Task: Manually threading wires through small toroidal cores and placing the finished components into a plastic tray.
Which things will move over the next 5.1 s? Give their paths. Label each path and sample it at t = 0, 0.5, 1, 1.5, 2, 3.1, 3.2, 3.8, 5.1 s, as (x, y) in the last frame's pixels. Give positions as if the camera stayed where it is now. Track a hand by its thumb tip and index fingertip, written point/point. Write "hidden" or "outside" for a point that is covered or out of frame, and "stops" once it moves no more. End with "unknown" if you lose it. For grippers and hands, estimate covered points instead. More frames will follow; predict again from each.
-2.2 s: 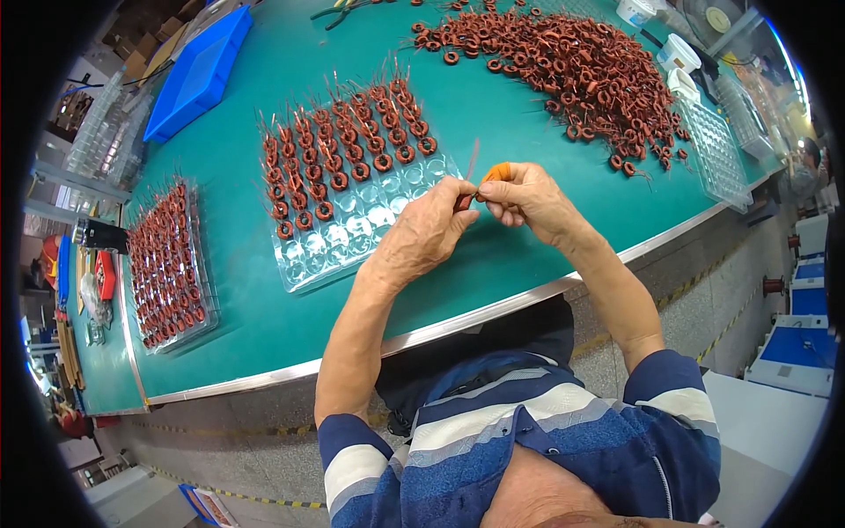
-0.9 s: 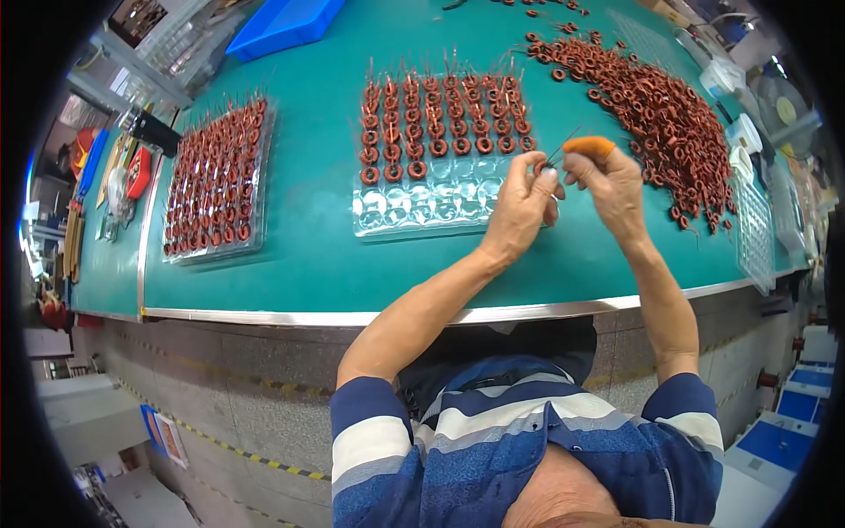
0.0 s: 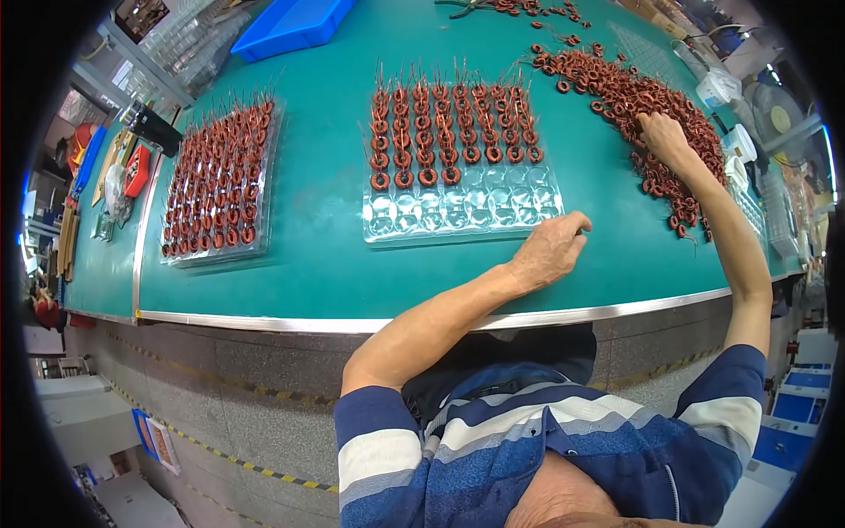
copper-wound toroidal coil: hidden hidden (560, 183) (546, 175) (561, 191) hidden hidden (545, 181) (536, 211)
left hand: (582, 237)/(585, 225) (574, 213)/(577, 206) (561, 192)/(548, 154) (552, 172)/(553, 164) (569, 189)/(565, 183) (571, 178)/(569, 186) (571, 175)/(567, 183) (557, 185)/(561, 172) (545, 206)/(549, 206)
right hand: (647, 130)/(648, 123) (675, 98)/(674, 95) (595, 145)/(587, 146) (564, 173)/(562, 142) (597, 182)/(586, 178) (600, 188)/(598, 179) (599, 187)/(596, 176) (600, 158)/(579, 165) (577, 185)/(567, 188)

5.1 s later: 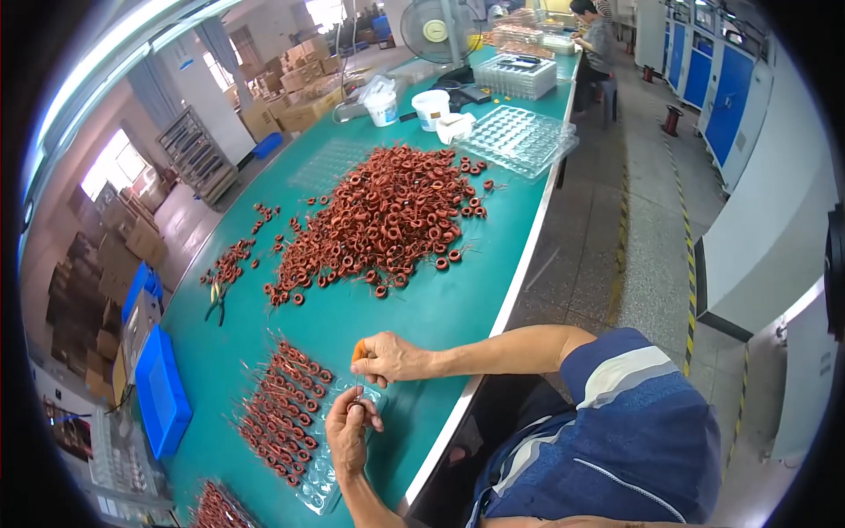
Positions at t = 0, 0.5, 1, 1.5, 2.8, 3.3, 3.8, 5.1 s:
copper-wound toroidal coil: (357, 409) (339, 397) (360, 396) (367, 396) (348, 395) (340, 401) (347, 395) (348, 393)
left hand: (355, 403)/(361, 394) (341, 393)/(339, 383) (372, 398)/(357, 387) (374, 399)/(363, 394) (347, 393)/(347, 375) (340, 394)/(345, 388) (349, 390)/(349, 379) (353, 390)/(345, 380)
right hand: (351, 369)/(355, 372) (355, 361)/(362, 362) (354, 377)/(368, 382) (358, 381)/(369, 382) (350, 382)/(356, 385) (337, 369)/(334, 359) (341, 379)/(344, 347) (349, 374)/(343, 356)

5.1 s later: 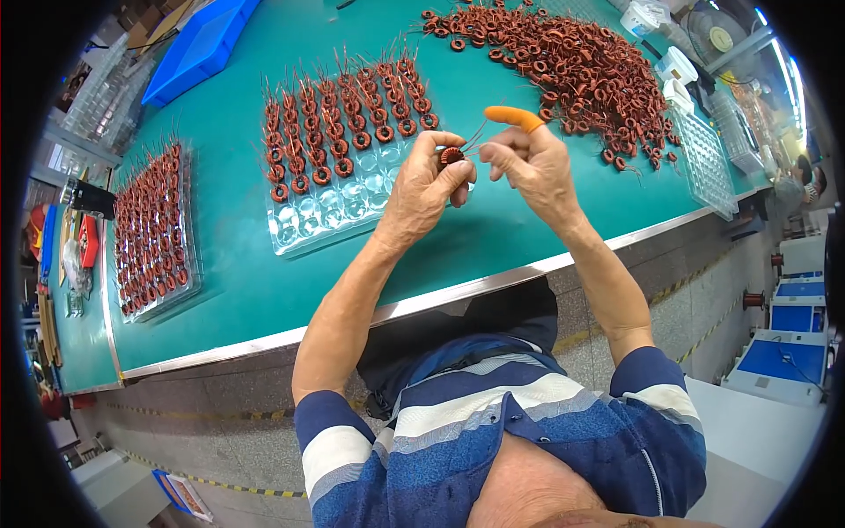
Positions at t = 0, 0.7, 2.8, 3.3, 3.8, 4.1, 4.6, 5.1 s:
copper-wound toroidal coil: (452, 157) (375, 157) hidden hidden hidden hidden hidden hidden
copper-wound toroidal coil: hidden hidden hidden (416, 159) (421, 152) (423, 159) (442, 179) (455, 178)
left hand: (465, 160)/(460, 145) (493, 199)/(498, 184) (430, 163)/(429, 145) (419, 148)/(420, 149) (429, 151)/(427, 137) (430, 154)/(433, 147) (427, 144)/(441, 176) (449, 170)/(454, 173)
right hand: (489, 144)/(491, 124) (371, 141)/(371, 136) (445, 181)/(451, 179) (457, 141)/(451, 151) (459, 145)/(446, 160) (487, 144)/(472, 150) (476, 144)/(455, 149) (485, 144)/(468, 156)

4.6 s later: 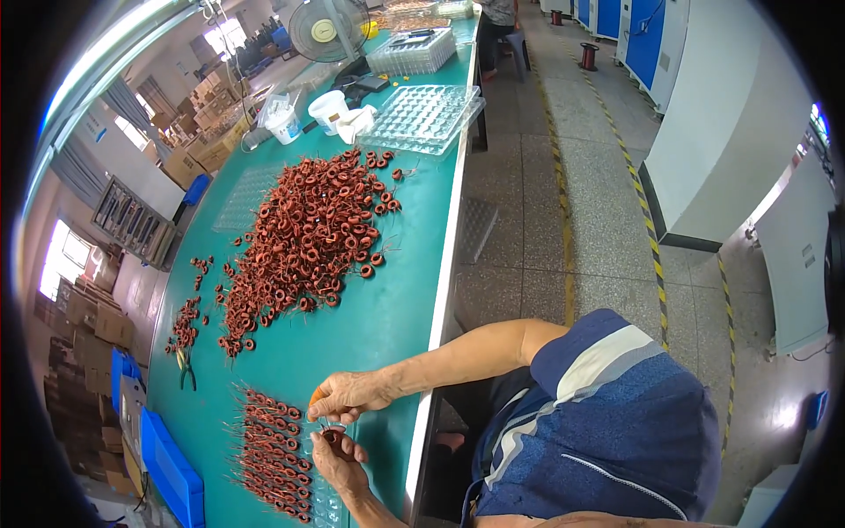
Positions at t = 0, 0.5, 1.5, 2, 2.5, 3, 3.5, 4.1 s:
copper-wound toroidal coil: (331, 437) (327, 441) (337, 427) (329, 433) (319, 440) (309, 451) (322, 448) (315, 454)
left hand: (304, 435)/(333, 430) (322, 439)/(329, 429) (344, 429)/(331, 419) (370, 416)/(355, 408) (329, 428)/(324, 419) (321, 429)/(318, 423) (335, 422)/(336, 421) (323, 433)/(327, 427)
right hand: (310, 413)/(314, 418) (304, 423)/(314, 427) (329, 415)/(337, 418) (353, 400)/(362, 399) (323, 416)/(334, 416) (313, 417)/(318, 408) (313, 416)/(318, 410) (306, 406)/(310, 402)

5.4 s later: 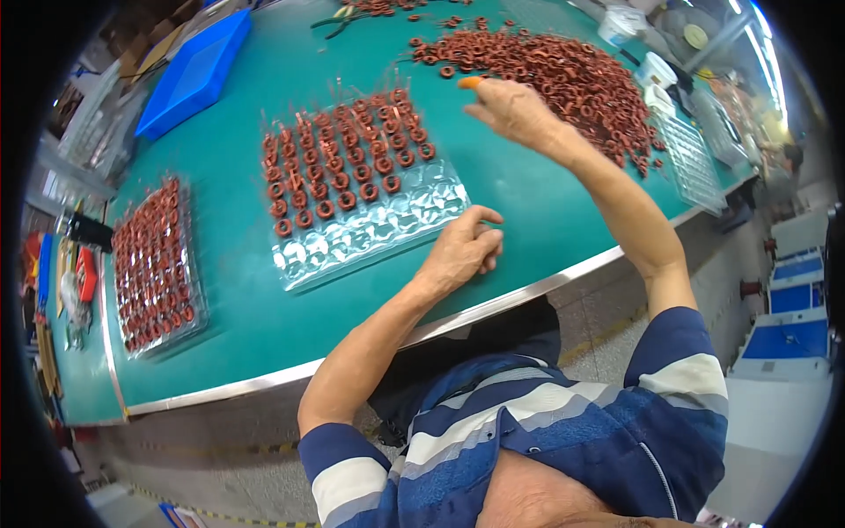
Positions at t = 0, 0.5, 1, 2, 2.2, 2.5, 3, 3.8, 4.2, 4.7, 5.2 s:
copper-wound toroidal coil: hidden (526, 136) (503, 174) (472, 195) (465, 187) (451, 184) (468, 186) (483, 197) (489, 198) (472, 193) (470, 187)
copper-wound toroidal coil: hidden (518, 127) (496, 116) stops
left hand: (499, 233)/(501, 225) (507, 232)/(508, 226) (488, 191)/(483, 177) (482, 187)/(491, 189) (473, 183)/(484, 184) (465, 180)/(469, 180) (475, 187)/(479, 172) (491, 199)/(490, 192) (486, 202)/(492, 197) (479, 195)/(481, 199) (470, 190)/(479, 190)
right hand: (468, 108)/(465, 83) (536, 133)/(529, 126) (524, 151)/(510, 141) (506, 193)/(514, 185) (499, 166)/(496, 174) (491, 171)/(496, 165) (488, 179)/(481, 183) (503, 173)/(497, 179) (505, 191)/(503, 186) (496, 177)/(493, 178) (494, 180)/(491, 178)

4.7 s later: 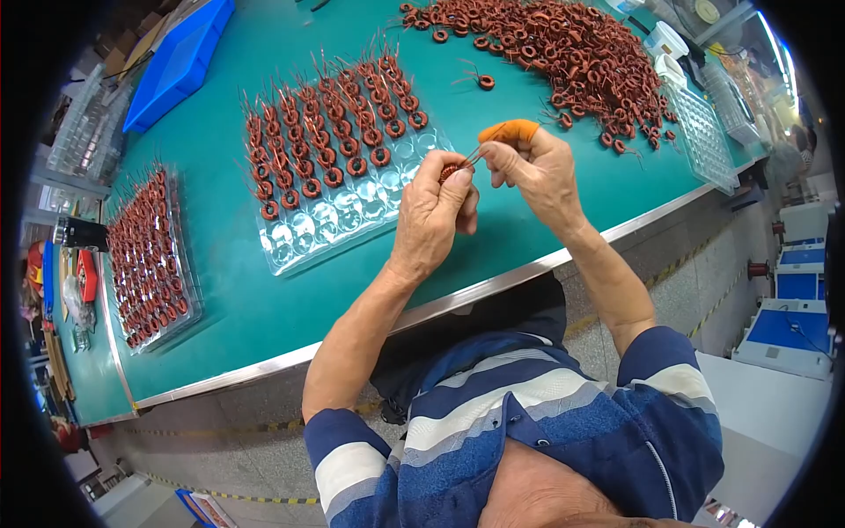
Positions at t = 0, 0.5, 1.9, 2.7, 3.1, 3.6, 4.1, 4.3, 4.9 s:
copper-wound toroidal coil: (452, 173) (443, 168) (468, 191) (435, 163) (434, 167) (416, 133) (406, 145) stops
left hand: (468, 169)/(471, 173) (457, 164)/(467, 163) (470, 209)/(470, 185) (441, 156)/(453, 149) (447, 159)/(455, 155) (499, 209)/(503, 202) (506, 219)/(528, 201) (540, 381)/(590, 330) (564, 437)/(591, 398)
right hand: (486, 148)/(483, 149) (484, 152)/(481, 149) (482, 177)/(485, 185) (456, 151)/(458, 153) (469, 148)/(473, 132) (425, 114)/(422, 108) (470, 91)/(464, 65) (481, 93)/(471, 79) (470, 104)/(467, 95)

